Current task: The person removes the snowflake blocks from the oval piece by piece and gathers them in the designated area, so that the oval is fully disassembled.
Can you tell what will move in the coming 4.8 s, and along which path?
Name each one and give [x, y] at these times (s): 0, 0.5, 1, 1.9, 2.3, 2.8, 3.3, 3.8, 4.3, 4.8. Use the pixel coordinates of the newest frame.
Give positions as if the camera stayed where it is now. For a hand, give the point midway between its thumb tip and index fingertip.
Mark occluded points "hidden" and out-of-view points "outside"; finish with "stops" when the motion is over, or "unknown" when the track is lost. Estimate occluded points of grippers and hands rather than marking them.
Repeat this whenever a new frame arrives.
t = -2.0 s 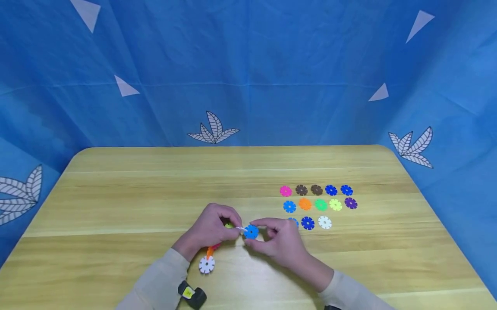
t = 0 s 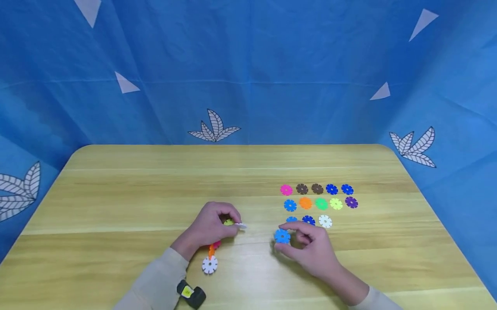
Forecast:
light blue snowflake block: [282, 237] [312, 235] [338, 226] [343, 220] stops
white snowflake block: [241, 225] [242, 225] [242, 225] [244, 221] [245, 220] [248, 217] [251, 222] [257, 231] stops
yellow-green snowflake block: [228, 222] [229, 222] [230, 223] [233, 222] [234, 221] [238, 218] [240, 222] [245, 230] stops
light blue snowflake block: hidden hidden hidden [228, 226] [229, 225] [232, 222] [234, 227] [238, 233] stops
pink snowflake block: [216, 245] [217, 243] [218, 244] [220, 243] [220, 241] [224, 239] [227, 242] [228, 249] stops
chain of interlocked snowflake blocks: [212, 251] [213, 249] [213, 250] [219, 248] [218, 246] [222, 245] [224, 249] [224, 255] stops
left hand: [242, 226] [242, 226] [243, 227] [243, 222] [243, 219] [243, 220] [247, 223] [251, 231] stops
right hand: [280, 238] [307, 234] [333, 225] [338, 218] [340, 216] [326, 226] [277, 236] [256, 234] [256, 237] [257, 238]

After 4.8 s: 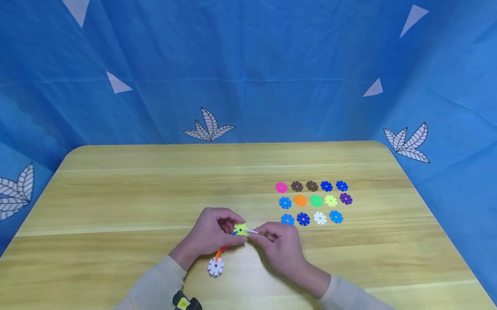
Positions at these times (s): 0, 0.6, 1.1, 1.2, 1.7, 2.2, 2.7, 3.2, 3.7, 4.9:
white snowflake block: [252, 231] [266, 228] [297, 229] [305, 228] [343, 219] [357, 215] [354, 217] stops
yellow-green snowflake block: [241, 230] [235, 225] [236, 225] [236, 225] [236, 225] [235, 225] [236, 224] [237, 223] [239, 220] [245, 227]
light blue snowflake block: [235, 232] [229, 228] [230, 228] [230, 228] [230, 228] [230, 229] [230, 228] [231, 228] [230, 223] [235, 226]
pink snowflake block: [223, 249] [220, 245] [220, 246] [220, 245] [220, 246] [220, 246] [220, 238] [220, 231] [221, 225] [224, 226]
right hand: [251, 236] [264, 231] [295, 231] [302, 229] [340, 218] [354, 214] [353, 214] [355, 211] [354, 212] [271, 237]

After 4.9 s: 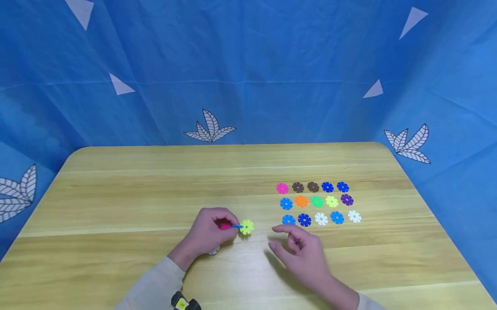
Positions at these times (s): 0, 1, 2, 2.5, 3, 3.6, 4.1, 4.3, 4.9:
yellow-green snowflake block: [246, 227] [246, 229] [246, 233] [247, 236] [246, 239] [258, 232] [279, 234] [291, 234] [333, 229]
right hand: [272, 237] [242, 231] [243, 235] [243, 237] [244, 240] [256, 233] [276, 235] [288, 234] [329, 227]

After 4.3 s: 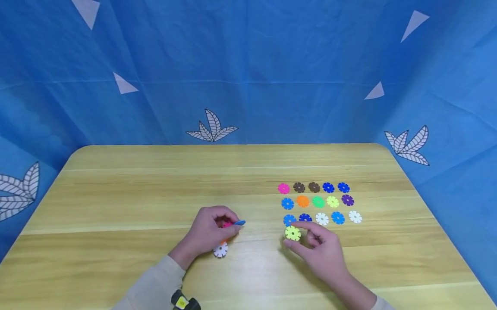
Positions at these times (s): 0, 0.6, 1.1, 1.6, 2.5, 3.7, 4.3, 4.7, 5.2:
yellow-green snowflake block: [293, 233] [334, 229] [358, 230] [363, 232] stops
light blue snowflake block: [239, 223] [242, 222] [242, 222] [242, 222] [241, 221] [247, 222] [249, 223] [251, 227] [252, 228]
pink snowflake block: [227, 225] [229, 223] [229, 222] [229, 222] [230, 223] [236, 224] [238, 222] [240, 225] [241, 228]
chain of interlocked snowflake blocks: [221, 248] [221, 245] [221, 246] [221, 246] [222, 245] [231, 227] [231, 227] [232, 229] [234, 231]
right hand: [289, 234] [330, 227] [353, 227] [358, 229] [358, 230] [321, 241] [282, 239] [258, 231] [250, 231]

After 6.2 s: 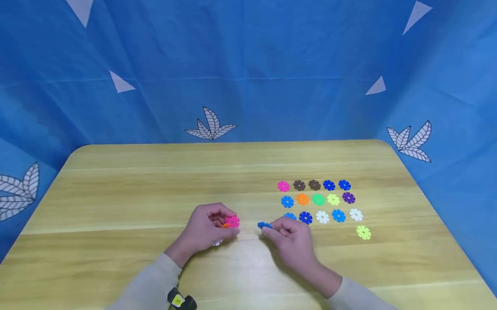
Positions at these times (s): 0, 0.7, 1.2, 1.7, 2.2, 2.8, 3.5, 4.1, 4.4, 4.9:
light blue snowflake block: [265, 226] [275, 232] [301, 236] [329, 236] [348, 233] stops
pink snowflake block: [232, 221] [236, 221] [237, 222] [237, 222] [237, 222] [238, 221] [238, 220] [240, 222] [243, 229] [245, 225]
right hand: [260, 231] [274, 236] [300, 239] [327, 237] [347, 235] [346, 231] [344, 232] [338, 240] [323, 245] [290, 243]

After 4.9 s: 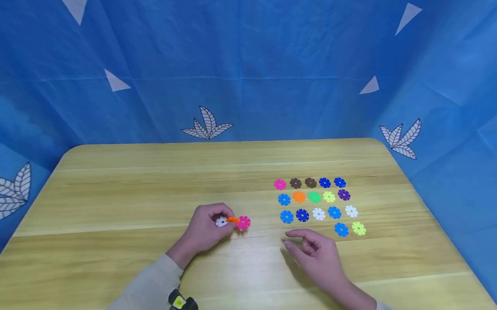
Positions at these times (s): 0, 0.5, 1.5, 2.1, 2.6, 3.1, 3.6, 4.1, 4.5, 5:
pink snowflake block: [243, 223] [242, 225] [243, 228] [244, 229] [243, 230] [244, 231] [243, 232] [244, 232] [245, 234] [245, 236]
chain of interlocked snowflake blocks: [229, 220] [228, 222] [229, 225] [229, 226] [229, 226] [229, 228] stops
left hand: [237, 222] [236, 225] [239, 227] [239, 229] [239, 230] [238, 231] stops
right hand: [287, 239] [258, 234] [239, 230] [240, 231] [241, 232] [241, 233] [241, 234] [241, 234] [241, 235] [242, 239]

